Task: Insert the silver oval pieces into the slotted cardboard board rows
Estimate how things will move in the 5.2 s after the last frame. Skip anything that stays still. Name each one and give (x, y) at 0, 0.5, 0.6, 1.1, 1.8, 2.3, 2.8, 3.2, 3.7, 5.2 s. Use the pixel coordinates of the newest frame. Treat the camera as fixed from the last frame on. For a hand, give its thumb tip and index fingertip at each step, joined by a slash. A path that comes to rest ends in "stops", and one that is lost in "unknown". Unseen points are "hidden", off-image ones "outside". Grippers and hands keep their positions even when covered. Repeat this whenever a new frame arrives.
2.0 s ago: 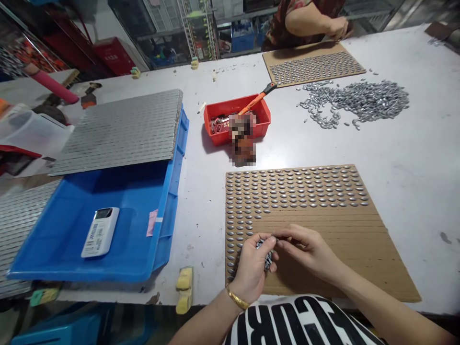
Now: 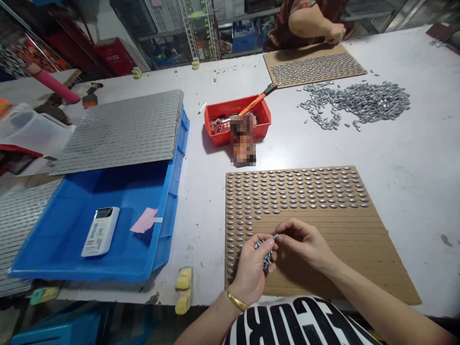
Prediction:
handful of silver oval pieces: (265, 255) (267, 255) (266, 256) (267, 260) (269, 256) (271, 257) (271, 255) (272, 254) (276, 252) (280, 255)
silver oval piece: (276, 236) (273, 231) (273, 224) hidden hidden hidden hidden hidden hidden hidden
silver oval piece: hidden hidden hidden hidden (274, 242) (280, 242) (276, 218) hidden hidden hidden
left hand: (272, 240)/(272, 241) (267, 238)/(274, 238) (265, 239)/(272, 236) (271, 240)/(269, 243) (271, 239)/(269, 241) (278, 239)/(276, 243) (273, 240)/(273, 238) (277, 239)/(278, 235) (285, 236)/(280, 238) (283, 232)/(287, 235)
right hand: (280, 237)/(278, 234) (280, 234)/(273, 234) (279, 227)/(272, 227) (274, 224)/(266, 222) (277, 242)/(272, 242) (285, 242)/(285, 247) (285, 221)/(277, 222) (284, 221)/(278, 224) (291, 238)/(289, 241) (292, 217)/(284, 217)

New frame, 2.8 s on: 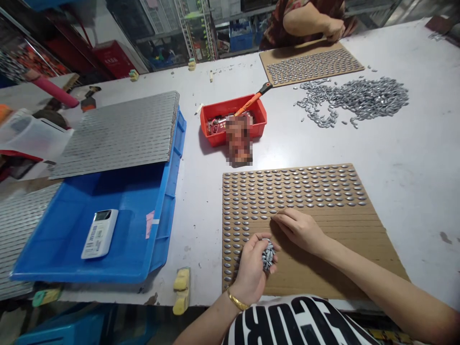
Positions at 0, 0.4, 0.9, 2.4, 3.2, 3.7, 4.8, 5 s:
handful of silver oval pieces: (267, 255) (267, 255) (271, 252) (276, 255) (287, 262) (292, 253) stops
silver oval piece: hidden hidden hidden hidden (294, 245) (299, 231) hidden hidden
left hand: (268, 240)/(269, 238) (272, 239)/(274, 235) (280, 236)/(276, 238) (279, 232)/(283, 235) (292, 239)/(289, 246) (297, 234)/(299, 233) (292, 239)/(285, 235) (295, 239)/(287, 237)
right hand: (282, 221)/(274, 222) (281, 221)/(275, 224) (286, 238)/(284, 241) (289, 217)/(281, 216) (299, 245)/(294, 247) (307, 232)/(298, 229) (299, 221)/(291, 217) (299, 242)/(294, 242)

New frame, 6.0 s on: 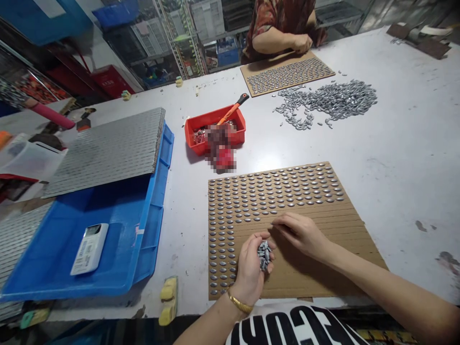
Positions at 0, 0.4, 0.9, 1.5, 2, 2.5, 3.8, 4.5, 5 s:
left hand: (263, 237)/(268, 236) (266, 237)/(270, 241) (264, 234)/(269, 233) (268, 233)/(268, 238) (267, 232)/(268, 230) (265, 231)/(267, 240) (271, 240)/(269, 237) (277, 232)/(279, 236) (281, 236)/(276, 235)
right hand: (279, 227)/(273, 228) (273, 225)/(267, 225) (275, 237)/(269, 237) (275, 240)/(270, 241) (275, 239)/(270, 242) (279, 244)/(272, 247) (284, 222)/(274, 221) (294, 232)/(284, 230) (289, 213)/(283, 215)

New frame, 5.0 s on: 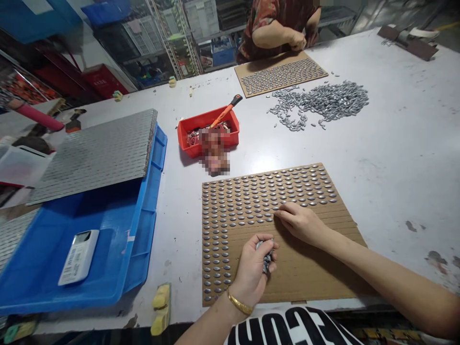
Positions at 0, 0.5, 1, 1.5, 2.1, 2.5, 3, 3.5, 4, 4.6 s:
handful of silver oval pieces: (266, 258) (265, 254) (267, 257) (271, 258) (268, 256) (270, 253) (264, 257) (267, 256) (261, 263) (251, 260)
silver oval piece: hidden (274, 239) (279, 240) (278, 220) hidden hidden hidden hidden hidden hidden
left hand: (274, 241)/(270, 239) (272, 236)/(268, 236) (278, 241)/(276, 243) (274, 242)/(273, 236) (274, 238)/(272, 238) (280, 236)/(277, 241) (265, 237)/(270, 237) (271, 236)/(273, 238) (265, 244)/(264, 241) (255, 242)/(257, 239)
right hand: (283, 216)/(277, 219) (276, 240)/(274, 242) (282, 237)/(284, 242) (286, 223)/(279, 224) (287, 229)/(281, 229) (287, 243)/(281, 245) (291, 214)/(285, 216) (290, 213)/(289, 218) (244, 194)/(231, 189) (237, 149)/(227, 141)

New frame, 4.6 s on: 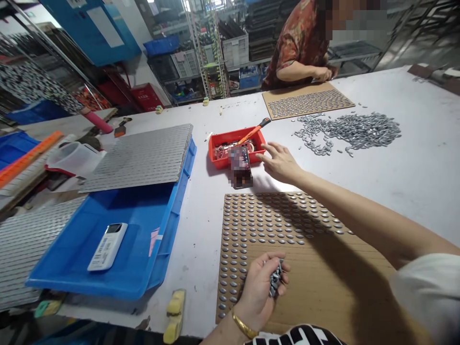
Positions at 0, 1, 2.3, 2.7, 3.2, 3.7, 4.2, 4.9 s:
handful of silver oval pieces: (275, 278) (292, 280) (296, 284) (297, 285) (296, 284) (284, 285) (263, 294) (299, 323)
silver oval piece: hidden (305, 267) (310, 241) hidden hidden hidden hidden hidden
left hand: (280, 259)/(281, 257) (304, 264)/(298, 262) (299, 263)/(301, 262) (304, 267)/(305, 264) (306, 270)/(304, 266) (298, 271)/(294, 271) (258, 266)/(269, 272) (317, 308)/(310, 310)
right hand: (265, 165)/(256, 156) (316, 269)/(309, 272) (317, 243)/(312, 243) (316, 242)/(309, 242) (317, 243)/(312, 245) (304, 274)/(302, 279) (287, 284)/(279, 282) (324, 314)/(313, 312)

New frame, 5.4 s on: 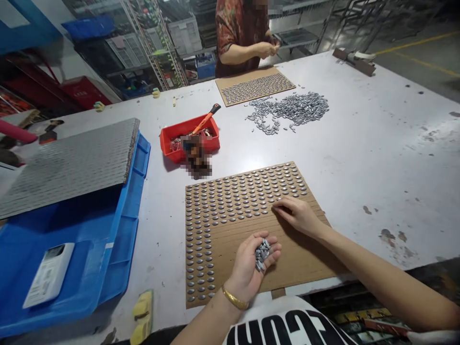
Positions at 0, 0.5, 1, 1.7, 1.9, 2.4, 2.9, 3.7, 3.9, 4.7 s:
handful of silver oval pieces: (262, 254) (268, 247) (265, 241) (269, 242) (271, 244) (270, 242) (274, 239) (277, 239) (278, 240) (272, 236)
silver oval piece: hidden hidden (273, 225) (274, 213) hidden hidden hidden hidden hidden hidden
silver oval piece: hidden hidden hidden hidden hidden hidden (281, 224) (283, 206) hidden hidden
left hand: (263, 239)/(264, 235) (273, 234)/(272, 231) (271, 225)/(269, 227) (271, 228)/(271, 222) (272, 229)/(271, 226) (275, 227)/(273, 225) (281, 222)/(279, 227) (281, 219)/(279, 226) (282, 220)/(283, 225) (280, 224)/(276, 222)
right hand: (278, 208)/(274, 208) (276, 205)/(275, 210) (278, 227)/(273, 224) (281, 215)/(275, 215) (279, 209)/(275, 213) (280, 211)/(277, 215) (288, 226)/(283, 228) (289, 206)/(283, 206) stops

